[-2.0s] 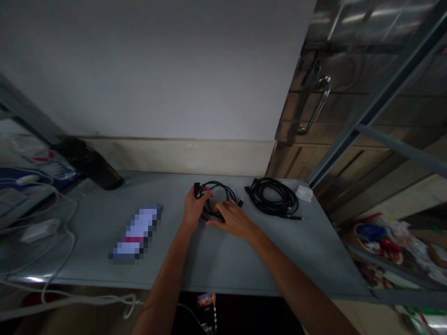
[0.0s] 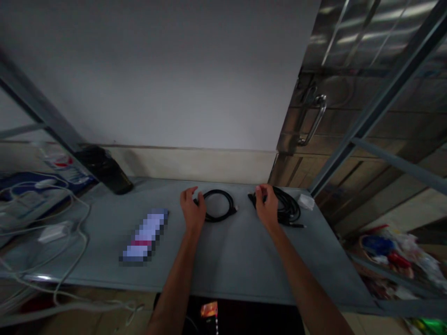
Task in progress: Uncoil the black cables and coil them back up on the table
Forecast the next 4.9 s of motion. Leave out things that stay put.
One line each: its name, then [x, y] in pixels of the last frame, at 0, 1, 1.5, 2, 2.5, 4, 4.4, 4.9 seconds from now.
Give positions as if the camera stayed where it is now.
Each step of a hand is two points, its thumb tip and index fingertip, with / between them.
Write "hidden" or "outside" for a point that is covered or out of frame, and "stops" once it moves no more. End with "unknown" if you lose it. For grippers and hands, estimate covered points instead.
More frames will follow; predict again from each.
black cable: [282, 203] [285, 190] [293, 178] [339, 120] [357, 43] [322, 184] [215, 201] [218, 199]
left hand: [200, 193]/[198, 188] [202, 195]/[203, 190] [202, 192]/[201, 190] [205, 192]/[204, 191] [204, 195]/[222, 198] [198, 190]/[207, 190] [205, 192]/[213, 190] [213, 194]/[219, 190]
right hand: [258, 187]/[257, 189] [286, 189]/[288, 194] [301, 169]/[299, 175] [392, 74]/[372, 104] unknown

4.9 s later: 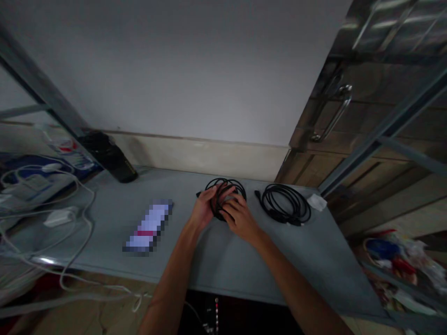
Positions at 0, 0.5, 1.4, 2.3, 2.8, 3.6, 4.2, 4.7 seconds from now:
black cable: [223, 194] [235, 198] [228, 197] [230, 197] [223, 196] [222, 197] [222, 199] [229, 197]
left hand: [220, 189]/[226, 184] [230, 200]/[233, 186] [216, 186]/[226, 188] [223, 194]/[217, 184] [213, 188]/[210, 182] [207, 195]/[209, 187] [209, 191]/[209, 186] [214, 187]/[215, 184]
right hand: [221, 212]/[218, 211] [222, 216]/[219, 216] [221, 217]/[223, 219] [228, 211]/[229, 211] [224, 214]/[223, 211] [223, 217]/[220, 207] [229, 210]/[229, 202] [275, 223]/[280, 208]

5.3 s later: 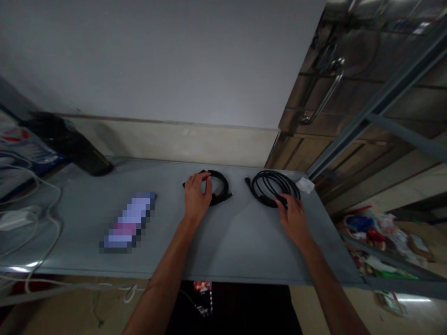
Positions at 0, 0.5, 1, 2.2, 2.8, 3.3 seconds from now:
black cable: [275, 187] [314, 175] hidden [287, 102] [287, 104] [273, 107]
left hand: [210, 179]/[212, 176] [211, 179]/[213, 175] [224, 186]/[217, 175] [229, 198]/[233, 192] [250, 226]/[249, 215] [247, 224]/[264, 218]
right hand: [277, 202]/[277, 197] [327, 190]/[325, 186] unknown

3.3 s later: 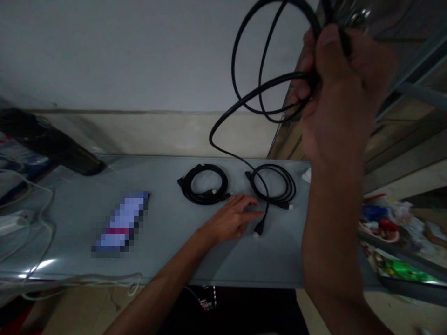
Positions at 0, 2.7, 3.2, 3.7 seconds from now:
black cable: [272, 79] [269, 107] [252, 124] [194, 163]
left hand: [247, 222]/[266, 216] [154, 168]/[165, 163] [173, 165]/[185, 163] [186, 168]/[192, 167]

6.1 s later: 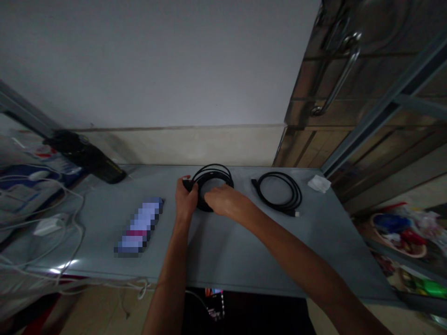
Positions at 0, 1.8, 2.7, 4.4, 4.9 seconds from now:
black cable: [279, 192] [279, 192] [279, 192] hidden [258, 164]
left hand: [197, 184]/[191, 177] [199, 184]/[203, 177] [192, 183]/[198, 175] stops

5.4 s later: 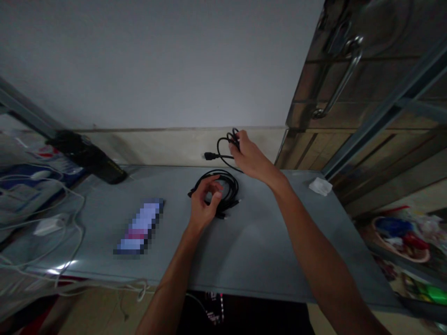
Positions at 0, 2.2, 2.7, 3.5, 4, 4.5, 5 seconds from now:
black cable: [228, 150] [262, 136] [259, 137] [208, 177] [212, 182] [208, 176] [205, 173]
left hand: [220, 191]/[219, 177] [177, 179]/[180, 173] [177, 179]/[179, 173] [192, 176]/[199, 173] [199, 176]/[202, 178] [193, 178]/[192, 169] [186, 178]/[183, 166]

